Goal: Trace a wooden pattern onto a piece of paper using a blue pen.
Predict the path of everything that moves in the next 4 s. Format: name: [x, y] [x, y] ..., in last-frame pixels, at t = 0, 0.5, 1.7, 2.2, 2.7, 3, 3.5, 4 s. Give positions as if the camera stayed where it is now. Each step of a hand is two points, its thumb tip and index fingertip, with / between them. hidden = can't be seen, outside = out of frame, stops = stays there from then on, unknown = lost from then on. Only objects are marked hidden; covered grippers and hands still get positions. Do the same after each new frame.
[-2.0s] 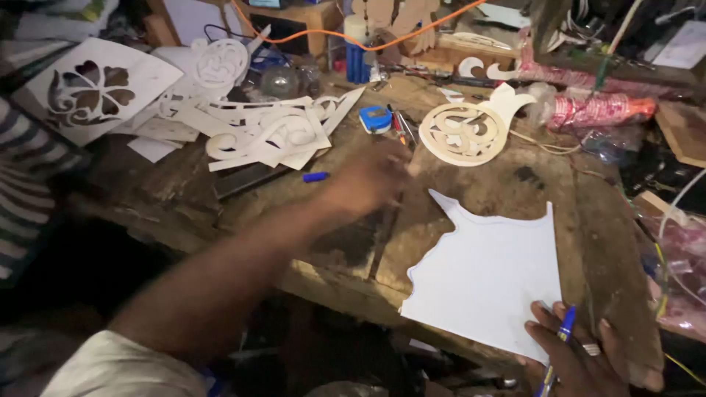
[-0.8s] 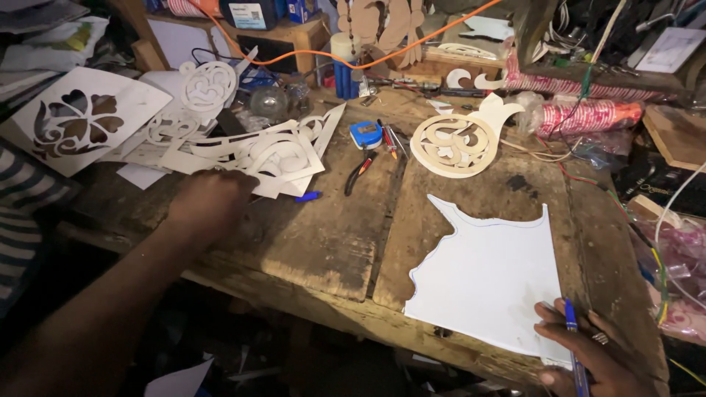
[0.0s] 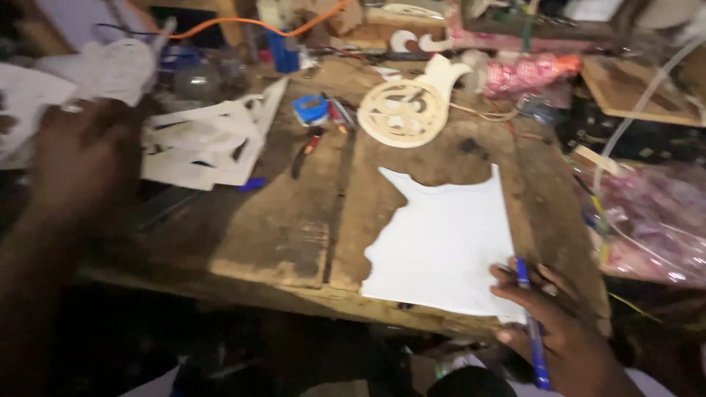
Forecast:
blue pen: [532, 323] [542, 326] [552, 328] [553, 326] [564, 334] [567, 336] [563, 332] [558, 330]
white scroll bracket stencil: [124, 138] [434, 248] [497, 245] [500, 241] [505, 243] [502, 243] [500, 245] [475, 267]
left hand: [132, 150]/[133, 141] [398, 174]/[414, 163] [456, 306]/[477, 259] [481, 330]/[481, 272] [486, 328]/[485, 271] [488, 327]/[486, 270] [483, 327]/[486, 273] [378, 286]/[399, 268]
right hand: [500, 334]/[497, 290] [507, 338]/[504, 293] [512, 335]/[527, 294] [512, 329]/[527, 296] [525, 329]/[536, 306] [529, 329]/[536, 307] [528, 326]/[534, 305] [517, 332]/[527, 297]

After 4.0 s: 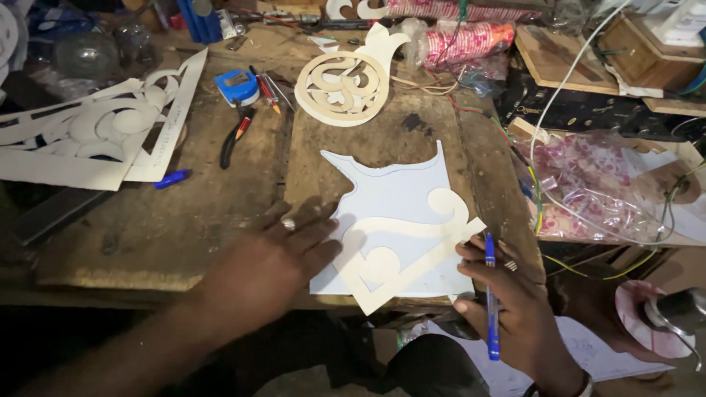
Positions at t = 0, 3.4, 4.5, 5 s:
blue pen: [491, 296] hidden hidden [478, 275]
white scroll bracket stencil: [408, 245] [34, 121] [81, 144] [81, 144]
left hand: [313, 274]/[335, 252] [116, 168]/[105, 142] outside outside

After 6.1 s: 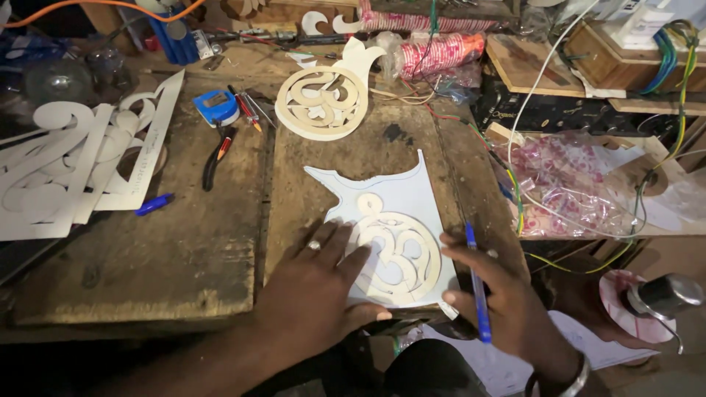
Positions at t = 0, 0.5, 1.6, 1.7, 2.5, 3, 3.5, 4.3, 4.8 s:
blue pen: [478, 282] [473, 276] [463, 276] stops
white round Om stencil: [394, 257] [411, 263] [400, 260] stops
left hand: [383, 315]/[364, 242] [393, 306]/[383, 241] [401, 309]/[376, 244] [406, 310]/[377, 244] [407, 314]/[377, 239] [407, 313]/[384, 237] [407, 308]/[375, 239] stops
right hand: [444, 297]/[447, 249] [441, 291]/[446, 241] [435, 287]/[438, 242] [434, 287]/[437, 242] [429, 297]/[436, 242] [428, 295]/[434, 242] [427, 298]/[436, 238] [431, 299]/[442, 237] [432, 299]/[443, 236]

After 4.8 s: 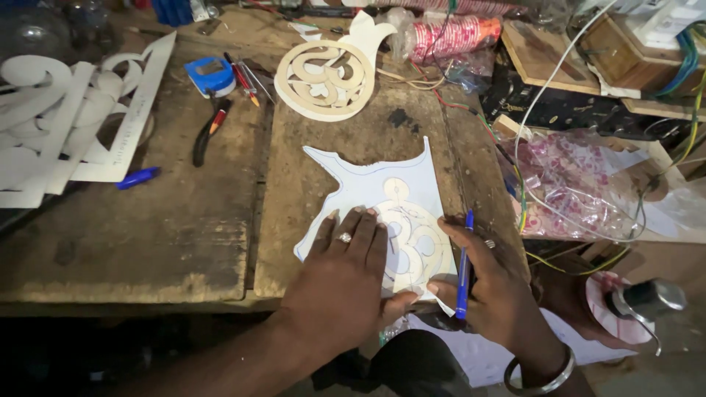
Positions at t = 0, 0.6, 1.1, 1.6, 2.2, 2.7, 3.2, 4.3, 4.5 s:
blue pen: [464, 265] [463, 263] [464, 264] [468, 268] [458, 264] [467, 261] [469, 263] [467, 259] [463, 250]
white round Om stencil: [402, 245] [287, 183] [161, 127] stops
round wooden Om pattern: [324, 78] [324, 78] [324, 78] [326, 75] [336, 26] [376, 194] [379, 220] [392, 241] [390, 247]
left hand: [411, 298]/[374, 225] [227, 226]/[243, 181] [264, 113]/[272, 87] [310, 120]/[307, 115] [310, 8]/outside [366, 249]/[408, 224] [344, 258]/[333, 199] [359, 329]/[353, 255] [364, 346]/[352, 269]
right hand: [431, 287]/[445, 223] [431, 289]/[439, 224] [433, 286]/[441, 229] [433, 291]/[442, 225] [424, 286]/[430, 223] [437, 283]/[443, 220] [437, 285]/[446, 225] [435, 277]/[445, 221] [434, 271]/[435, 218]

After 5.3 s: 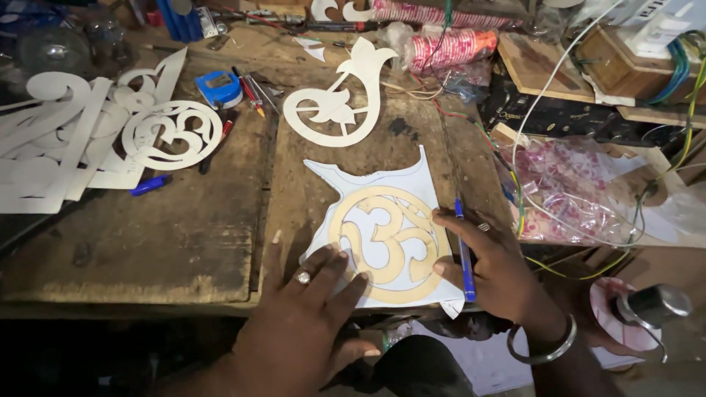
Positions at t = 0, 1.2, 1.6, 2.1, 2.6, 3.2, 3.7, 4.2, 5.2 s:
blue pen: [464, 250] [464, 259] [444, 304] [435, 307] [439, 306] [440, 306] [441, 306] [440, 305] [480, 287]
left hand: [372, 354]/[360, 277] [376, 296]/[358, 219] [379, 295]/[358, 221] [377, 296]/[358, 220] [377, 294]/[356, 218] [376, 295]/[355, 219] [377, 296]/[356, 220] [377, 294]/[358, 214] [410, 309]/[402, 214]
right hand: [435, 268]/[437, 220] [432, 286]/[441, 218] [406, 312]/[417, 275] [405, 309]/[413, 287] [406, 307]/[415, 281] [405, 310]/[416, 281] [405, 309]/[417, 281] [404, 309]/[416, 280] [444, 290]/[455, 255]

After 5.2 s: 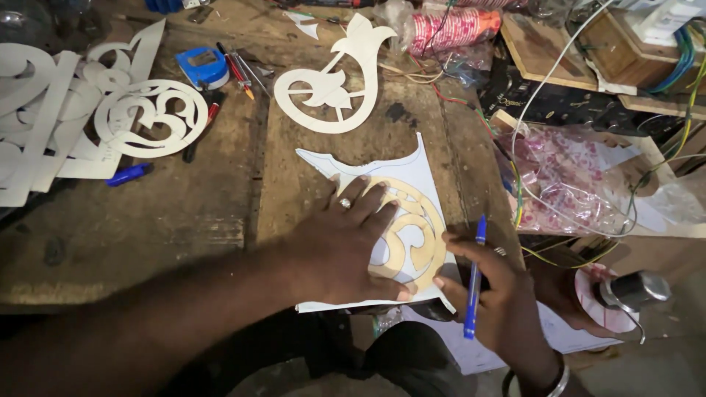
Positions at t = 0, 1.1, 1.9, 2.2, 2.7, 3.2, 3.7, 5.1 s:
blue pen: [475, 278] [447, 291] [449, 290] [447, 290] [448, 292] [450, 289] [510, 269] [400, 149]
round wooden Om pattern: [388, 237] [391, 237] [387, 235] [384, 236] [387, 236] [384, 236] [383, 233] [378, 224]
left hand: [403, 302]/[395, 201] [407, 283]/[390, 202] [361, 244]/[361, 149] [341, 258]/[339, 177] [370, 260]/[374, 184] [405, 304]/[417, 216] [407, 292]/[416, 212] [392, 246]/[407, 208]
right hand: [439, 281]/[450, 245] [408, 305]/[430, 262] [408, 303]/[433, 263] [408, 303]/[431, 262] [408, 305]/[430, 264] [410, 299]/[430, 259] [475, 255]/[461, 235] [377, 168]/[371, 167]

